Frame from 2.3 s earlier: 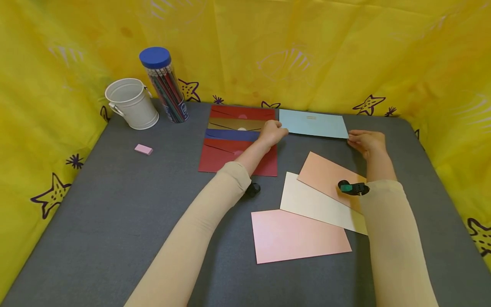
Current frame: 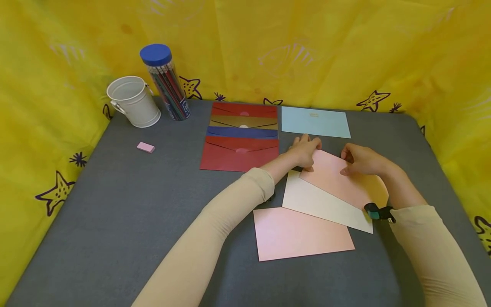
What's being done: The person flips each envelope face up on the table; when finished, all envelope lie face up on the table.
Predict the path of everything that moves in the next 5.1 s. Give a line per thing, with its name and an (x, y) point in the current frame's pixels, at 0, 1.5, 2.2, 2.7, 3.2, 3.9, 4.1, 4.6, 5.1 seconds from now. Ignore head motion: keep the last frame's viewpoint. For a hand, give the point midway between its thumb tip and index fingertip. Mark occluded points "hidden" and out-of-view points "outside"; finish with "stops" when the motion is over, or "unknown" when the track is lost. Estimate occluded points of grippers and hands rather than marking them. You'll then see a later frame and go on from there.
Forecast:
peach envelope: (343, 182) (318, 138) (326, 129) (320, 132) (320, 137) (314, 135) stops
left hand: (316, 159) (280, 132) (281, 122) (280, 125) (281, 131) (279, 133) (279, 134) (280, 131) (291, 140)
right hand: (340, 166) (358, 138) (366, 131) (363, 134) (358, 140) (349, 141) (351, 141) (351, 140) (349, 147)

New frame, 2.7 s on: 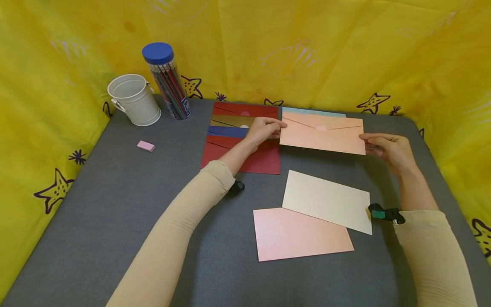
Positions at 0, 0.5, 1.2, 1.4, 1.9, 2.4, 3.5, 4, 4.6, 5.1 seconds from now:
cream envelope: (328, 201) (328, 201) (328, 201) (328, 201) (328, 201) (328, 201) (328, 201) (329, 202) (331, 185) (329, 173)
left hand: (281, 126) (282, 132) (280, 134) (280, 135) (281, 132) (292, 140) (296, 183) (295, 182) (299, 168) (294, 159)
right hand: (364, 136) (359, 142) (350, 143) (351, 142) (351, 142) (349, 148) (335, 192) (338, 192) (340, 171) (343, 160)

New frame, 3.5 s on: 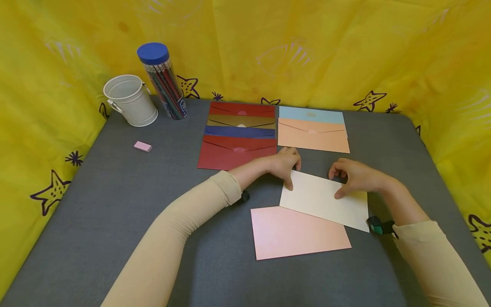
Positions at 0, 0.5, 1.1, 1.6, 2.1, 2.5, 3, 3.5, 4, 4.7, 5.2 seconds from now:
cream envelope: (325, 199) (325, 200) (327, 183) (325, 171) (319, 147) (323, 139) (327, 134) (323, 141) (316, 145) (316, 148) (314, 148)
left hand: (293, 181) (292, 181) (296, 167) (290, 158) (279, 138) (281, 134) (282, 131) (281, 133) (277, 138) (277, 138) (282, 143)
right hand: (332, 190) (335, 190) (336, 169) (339, 158) (354, 145) (364, 145) (368, 142) (362, 144) (353, 147) stops

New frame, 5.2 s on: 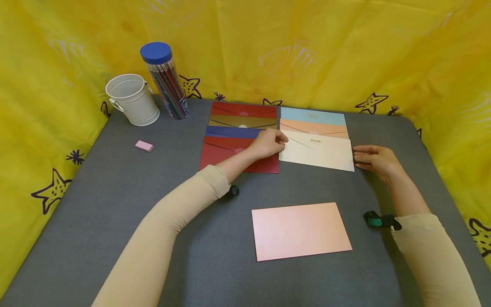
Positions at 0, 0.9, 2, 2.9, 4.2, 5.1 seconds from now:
pink envelope: (300, 231) (300, 231) (301, 230) (310, 188) (330, 141) (321, 158)
left hand: (284, 144) (299, 206) (295, 212) (285, 173) (281, 137) (280, 152)
right hand: (352, 152) (321, 187) (325, 212) (339, 173) (367, 147) (359, 163)

